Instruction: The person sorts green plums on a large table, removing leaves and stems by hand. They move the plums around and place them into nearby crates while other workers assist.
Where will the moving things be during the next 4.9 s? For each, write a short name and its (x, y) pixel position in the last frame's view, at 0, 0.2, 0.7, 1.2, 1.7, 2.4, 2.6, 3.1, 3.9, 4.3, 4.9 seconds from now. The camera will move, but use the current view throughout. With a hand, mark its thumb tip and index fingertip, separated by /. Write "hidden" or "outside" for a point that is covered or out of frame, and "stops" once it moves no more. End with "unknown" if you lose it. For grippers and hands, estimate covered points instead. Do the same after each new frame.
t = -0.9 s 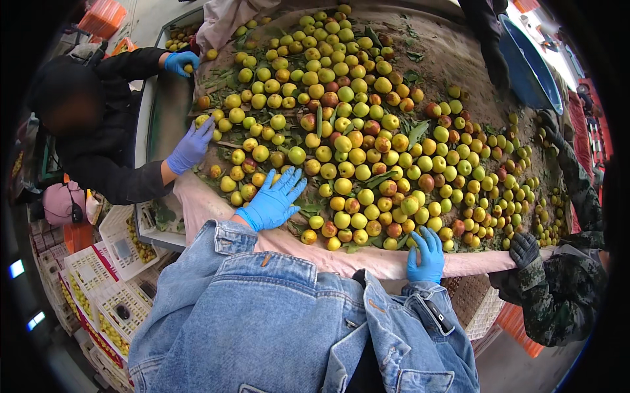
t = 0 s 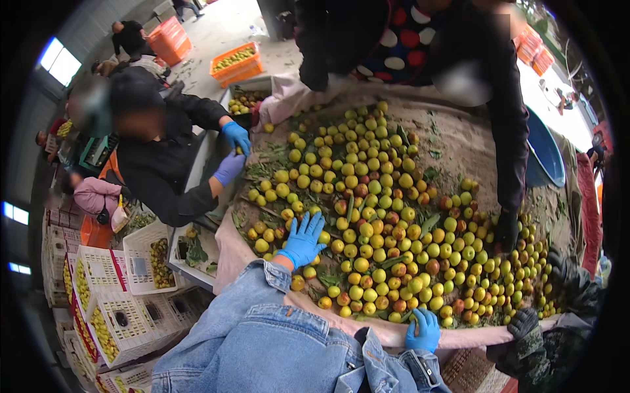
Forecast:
yellow-red plum: hidden hidden hidden hidden hidden hidden hidden (316, 267) (140, 290) hidden hidden
left hand: (321, 245)/(322, 219) (321, 270)/(333, 249) (320, 274)/(318, 249) (358, 268)/(367, 251) (295, 240)/(303, 227) (328, 279)/(337, 257) (339, 273)/(350, 254) (319, 278)/(323, 260) (144, 305)/(157, 300) (330, 300)/(341, 287) (326, 235)/(332, 224)
right hand: (412, 320)/(415, 308) (412, 312)/(416, 299) (414, 316)/(414, 302) (399, 319)/(398, 310) (407, 323)/(406, 315) (409, 322)/(408, 315) (410, 321)/(409, 314) (412, 319)/(410, 313) (422, 314)/(419, 310) (406, 314)/(405, 292) (396, 304)/(394, 277)

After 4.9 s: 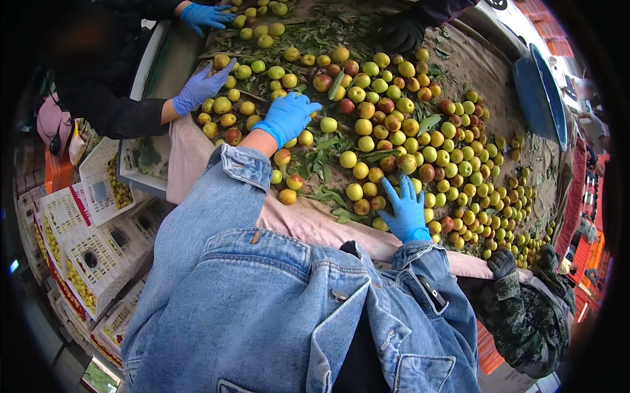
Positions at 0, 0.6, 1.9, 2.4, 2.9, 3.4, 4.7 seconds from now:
yellow plum: (303, 106) (103, 203) hidden hidden hidden hidden hidden
left hand: (308, 119)/(317, 107) (94, 214)/(106, 208) (90, 189)/(94, 187) (298, 163)/(314, 135) (281, 194)/(292, 176) (261, 133)/(267, 116) (345, 149)/(360, 134)
right hand: (383, 212)/(385, 179) (387, 214)/(389, 182) (392, 208)/(403, 179) (408, 207)/(424, 180) (380, 214)/(394, 187) (369, 227)/(379, 192) (403, 184)/(411, 157)

